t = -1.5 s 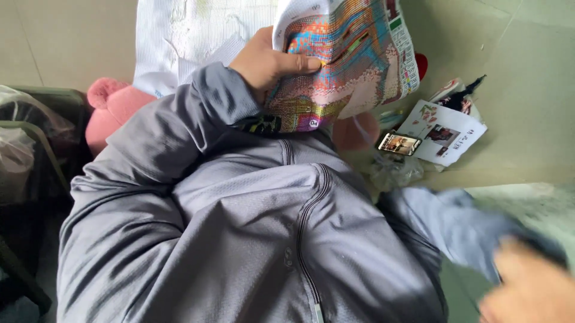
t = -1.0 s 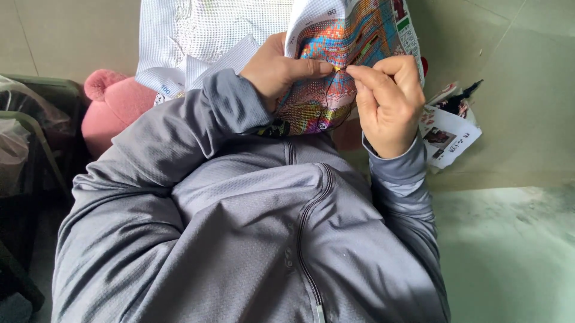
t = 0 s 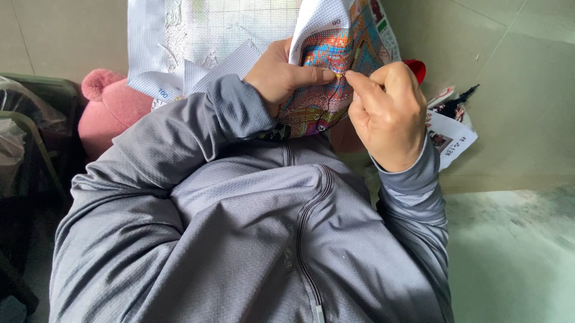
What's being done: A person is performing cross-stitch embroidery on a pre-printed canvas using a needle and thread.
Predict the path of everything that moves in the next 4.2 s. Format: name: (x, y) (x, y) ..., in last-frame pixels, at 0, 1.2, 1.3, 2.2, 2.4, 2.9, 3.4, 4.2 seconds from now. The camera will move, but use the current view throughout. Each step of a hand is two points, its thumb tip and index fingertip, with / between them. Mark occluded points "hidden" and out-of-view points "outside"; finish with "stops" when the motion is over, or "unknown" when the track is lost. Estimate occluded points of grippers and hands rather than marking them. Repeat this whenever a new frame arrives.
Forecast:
right hand: (363, 90)/(350, 75) (359, 77)/(353, 75) (358, 76)/(352, 76) (339, 85)/(339, 76) (340, 98)/(331, 92) (519, 95)/(508, 71) (359, 85)/(352, 77) (359, 81)/(353, 81)

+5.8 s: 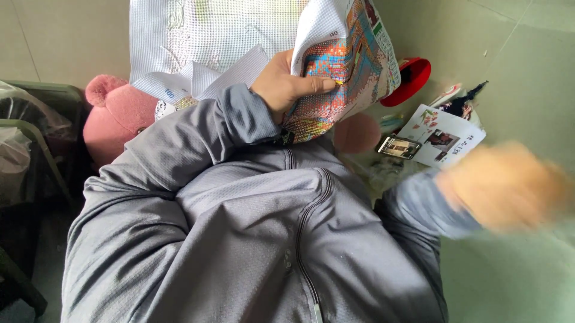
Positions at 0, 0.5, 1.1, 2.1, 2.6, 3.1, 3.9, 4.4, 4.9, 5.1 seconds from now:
right hand: (450, 143)/(452, 144) (363, 90)/(352, 80) (364, 94)/(351, 81) (356, 84)/(353, 83) (335, 85)/(331, 84) (494, 126)/(514, 96) (358, 91)/(350, 83) (361, 93)/(351, 85) (355, 88)/(351, 87) (352, 89)/(350, 88)

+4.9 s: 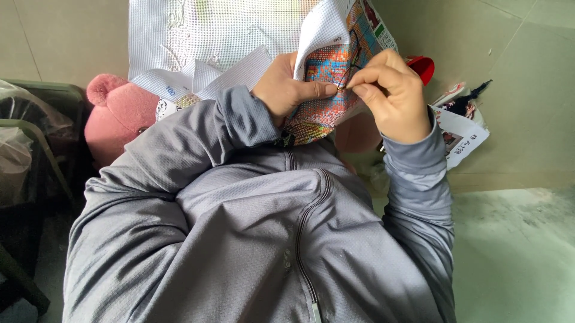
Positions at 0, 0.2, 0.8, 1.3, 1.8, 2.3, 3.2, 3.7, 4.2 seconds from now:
right hand: (356, 87)/(352, 86) (353, 88)/(351, 87) (345, 91)/(356, 75) (360, 93)/(359, 85) (370, 95)/(350, 87) (359, 88)/(351, 89) (341, 95)/(347, 84) (531, 200)/(533, 209) (441, 151)/(439, 148)

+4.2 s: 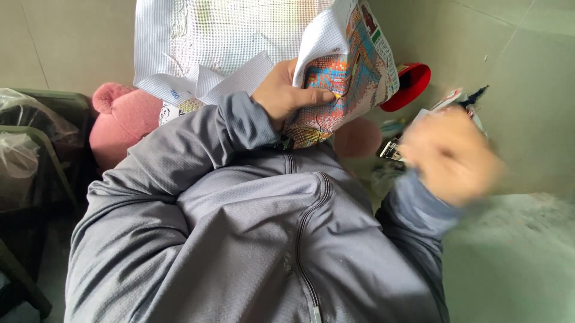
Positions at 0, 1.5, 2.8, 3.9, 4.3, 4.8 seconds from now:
right hand: (437, 153)/(435, 150) (358, 105)/(347, 93) (358, 94)/(352, 96) unknown

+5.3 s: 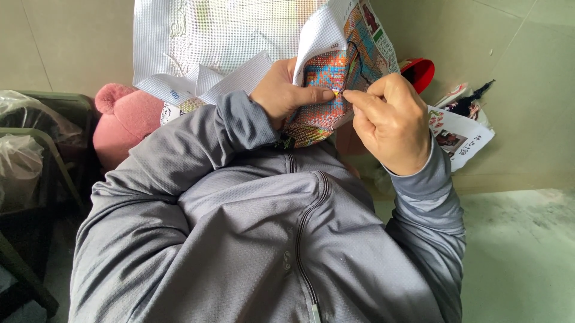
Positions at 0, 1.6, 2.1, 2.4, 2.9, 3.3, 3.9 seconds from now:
needle with dark thread: (341, 93) hidden (376, 114) (343, 94) stops
right hand: (362, 101)/(349, 93) (505, 170)/(483, 185) (389, 125)/(391, 124) (361, 102)/(352, 92) (361, 106)/(350, 94) (360, 109)/(349, 95) (355, 95)/(351, 96)

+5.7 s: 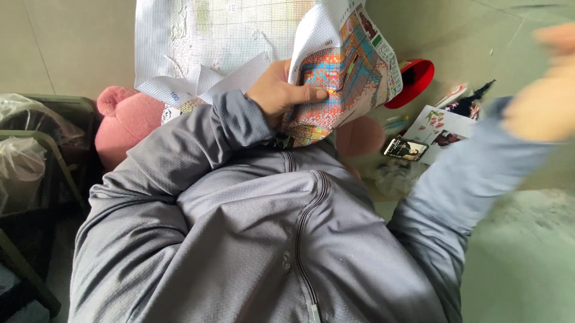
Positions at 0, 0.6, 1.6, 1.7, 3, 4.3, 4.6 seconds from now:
needle with dark thread: hidden (338, 94) (337, 95) (338, 94) (369, 116) (334, 89) (337, 91)
right hand: (545, 43)/(529, 38) (355, 101)/(346, 92) (352, 92)/(345, 94) (351, 92)/(345, 94) (388, 128)/(386, 125) (352, 98)/(344, 88) (352, 89)/(344, 88)

